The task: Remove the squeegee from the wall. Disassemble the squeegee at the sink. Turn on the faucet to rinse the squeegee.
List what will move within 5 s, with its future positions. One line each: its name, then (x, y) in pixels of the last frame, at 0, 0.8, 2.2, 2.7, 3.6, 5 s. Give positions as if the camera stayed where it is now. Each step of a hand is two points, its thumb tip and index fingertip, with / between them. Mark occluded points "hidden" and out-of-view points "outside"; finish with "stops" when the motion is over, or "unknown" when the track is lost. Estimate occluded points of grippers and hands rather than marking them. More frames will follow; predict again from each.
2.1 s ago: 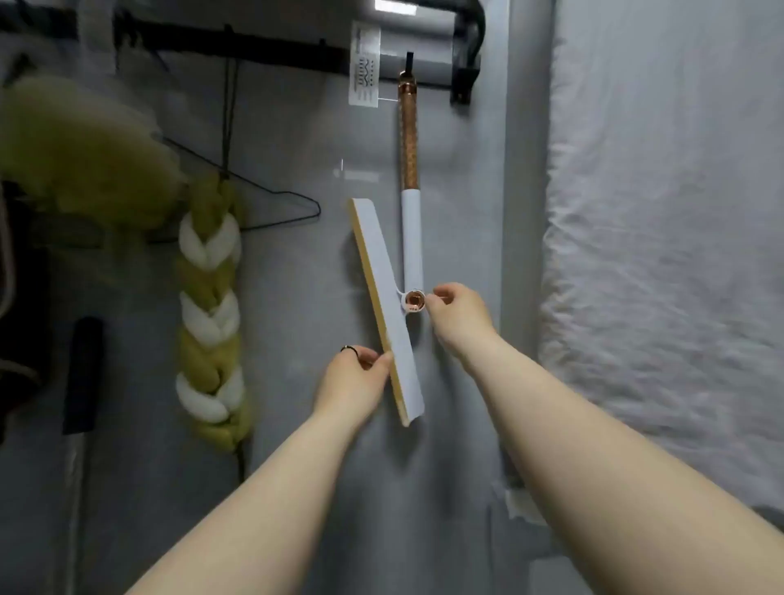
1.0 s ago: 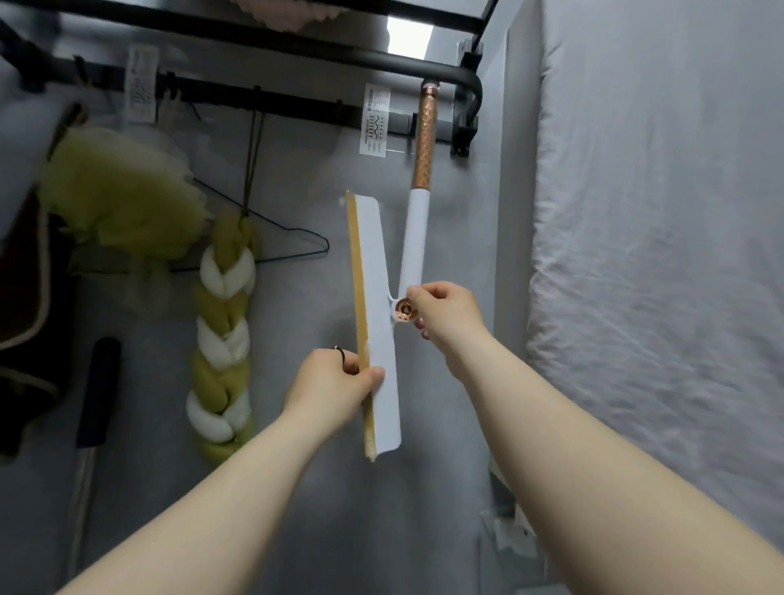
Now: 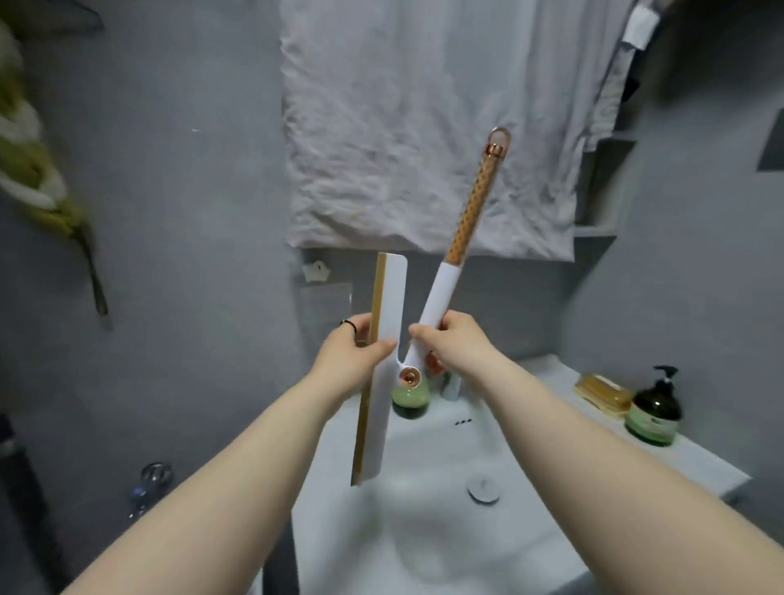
white squeegee with copper handle: (414, 362) (499, 400) (496, 407) (484, 405) (478, 440) (499, 454)
left hand: (396, 333)/(391, 311) (505, 372)/(511, 378) (487, 409)/(487, 379) (476, 434)/(466, 420) (451, 466)/(455, 425) (475, 474)/(470, 447)
right hand: (409, 326)/(418, 335) (503, 375)/(503, 392) (513, 411)/(523, 416) (506, 416)/(512, 414) (504, 450)/(493, 435) (482, 346)/(473, 343)

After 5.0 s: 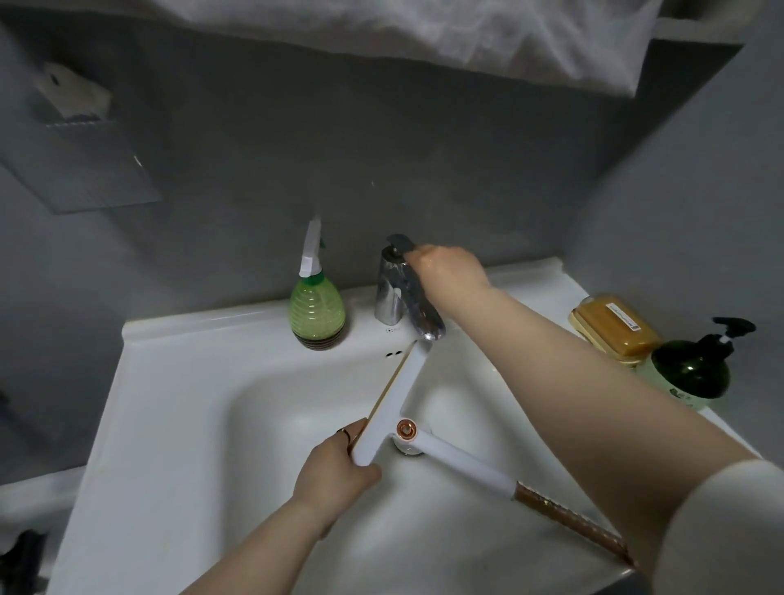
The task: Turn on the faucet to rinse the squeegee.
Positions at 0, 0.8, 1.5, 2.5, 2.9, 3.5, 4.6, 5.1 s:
white squeegee with copper handle: (419, 437) (403, 450) (400, 447) (399, 444) (400, 443) (400, 448) (430, 456) (433, 453)
left hand: (372, 467)/(380, 418) (358, 486)/(364, 435) (354, 478)/(362, 427) (354, 472)/(365, 423) (355, 471)/(364, 422) (377, 484)/(372, 449) (427, 360)/(420, 378) (434, 355)/(429, 380)
right hand: (427, 265)/(416, 255) (426, 265)/(414, 255) (428, 251)/(419, 248) (396, 246)/(391, 235) (398, 245)/(398, 236) (399, 437)/(419, 467) (429, 447)/(469, 476) (432, 444)/(471, 475)

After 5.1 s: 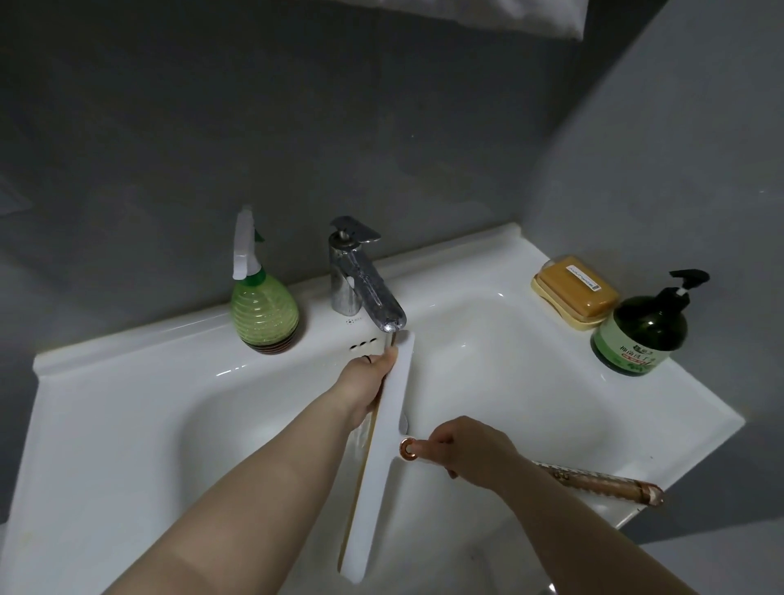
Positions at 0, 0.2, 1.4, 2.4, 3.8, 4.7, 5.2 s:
white squeegee with copper handle: (408, 449) (405, 446) (462, 382) (435, 373) (424, 395) (428, 429) (429, 432)
left hand: (399, 344)/(396, 372) (403, 321)/(405, 363) (393, 374)/(386, 403) (390, 365)/(378, 398) (407, 353)/(404, 386) (416, 330)/(420, 343) (416, 345)/(407, 380)
right hand: (406, 439)/(449, 466) (400, 438)/(438, 461) (463, 393)/(480, 410) (431, 376)/(453, 392) (426, 400)/(439, 400) (435, 436)/(447, 436) (437, 443)/(458, 447)

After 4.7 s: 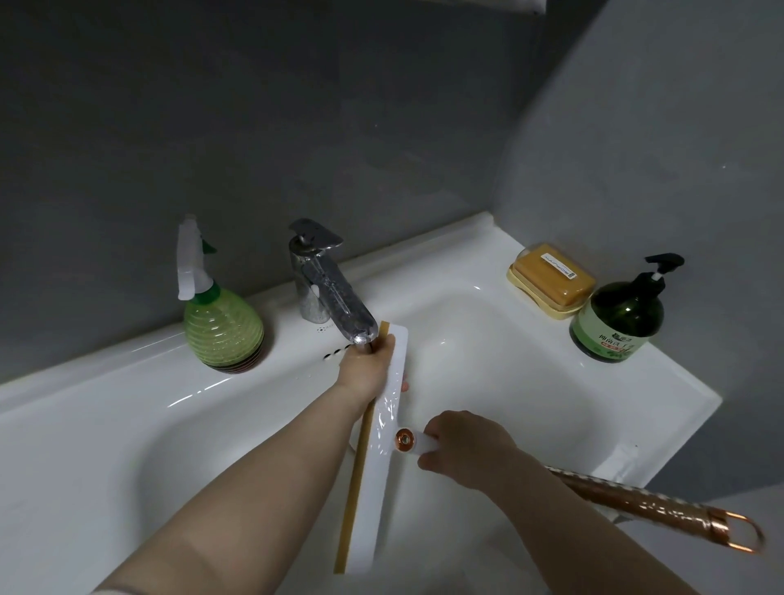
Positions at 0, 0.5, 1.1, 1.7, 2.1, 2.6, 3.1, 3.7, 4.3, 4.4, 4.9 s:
white squeegee with copper handle: (410, 440) (411, 444) (420, 416) (418, 392) (423, 377) (424, 372) (396, 393) (385, 406) (400, 422) (404, 427) (417, 445)
left hand: (391, 336)/(396, 348) (392, 351)/(385, 389) (398, 380)/(401, 405) (380, 394)/(389, 406) (353, 388)/(380, 422) (365, 390)/(365, 412) (368, 335)/(368, 381) (373, 362)/(380, 375) (375, 351)/(384, 353) (375, 347)/(374, 374) (384, 342)/(390, 356)
right hand: (418, 448)/(431, 446) (421, 455)/(442, 459) (425, 429)/(445, 438) (418, 404)/(438, 420) (422, 388)/(438, 404) (423, 376)/(431, 389) (399, 403)/(400, 400) (392, 413)/(390, 410) (411, 424)/(406, 412) (421, 433)/(416, 437) (432, 453)/(436, 465)

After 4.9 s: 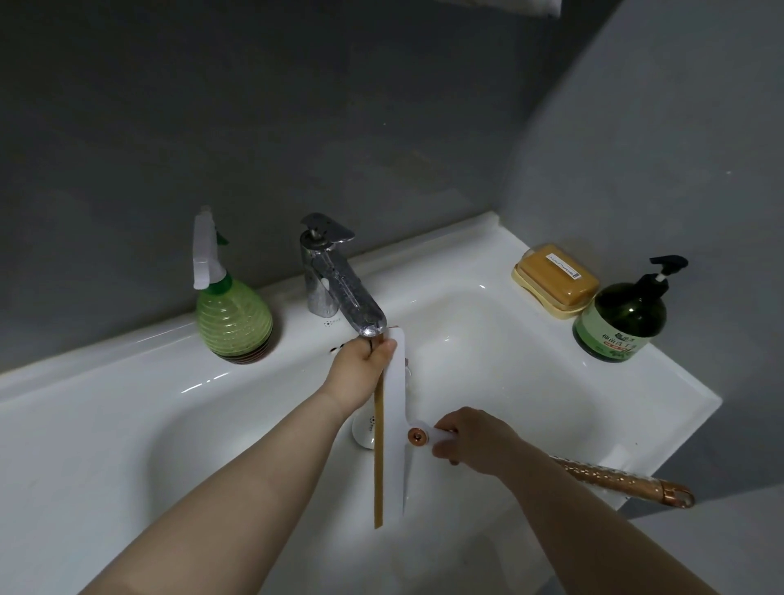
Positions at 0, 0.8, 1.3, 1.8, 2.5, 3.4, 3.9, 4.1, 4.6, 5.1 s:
white squeegee with copper handle: (421, 437) (424, 435) (410, 440) (404, 409) (408, 408) (425, 372) (436, 347) (431, 357) (402, 419) (391, 441)
left hand: (391, 336)/(397, 350) (392, 336)/(390, 361) (389, 350)/(383, 379) (382, 367)/(379, 409) (383, 374)/(398, 401) (377, 361)/(401, 417) (354, 353)/(369, 367) (369, 352)/(383, 356) (378, 378)/(374, 352) (380, 372)/(365, 327)
right hand: (436, 446)/(440, 457) (439, 443)/(448, 454) (420, 450)/(436, 458) (411, 421)/(427, 435) (415, 419)/(419, 423) (426, 380)/(427, 389) (440, 353)/(440, 348) (435, 365)/(424, 344) (419, 408)/(408, 402) (403, 439)/(389, 414)

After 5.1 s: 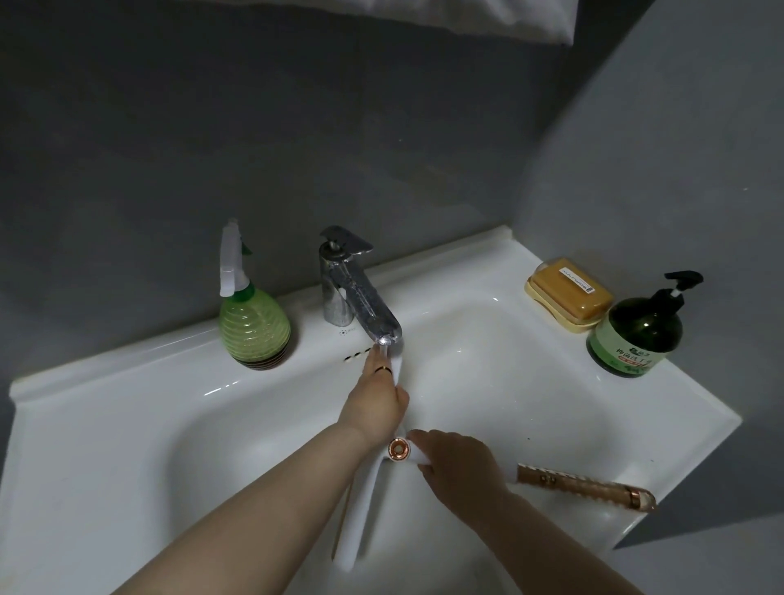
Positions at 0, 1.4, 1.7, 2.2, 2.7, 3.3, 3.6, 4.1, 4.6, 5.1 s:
white squeegee with copper handle: (403, 450) (413, 437) (418, 446) (423, 442) (433, 412) (428, 397) (431, 386) (432, 379) (423, 368) (414, 365)
left hand: (394, 381)/(379, 337) (381, 389)/(344, 361) (390, 369)/(375, 386) (396, 373)/(381, 364) (394, 399)/(389, 365) (394, 376)/(392, 370) (391, 382)/(394, 367) (390, 376)/(403, 380) (388, 365)/(387, 387) (361, 364)/(368, 388)
right hand: (415, 448)/(401, 423) (422, 433)/(396, 412) (430, 437)/(406, 420) (435, 434)/(414, 422) (456, 447)/(443, 433) (455, 445)/(440, 423) (453, 387)/(442, 386) (456, 391)/(452, 387) (420, 369)/(422, 356) (410, 367)/(414, 347)

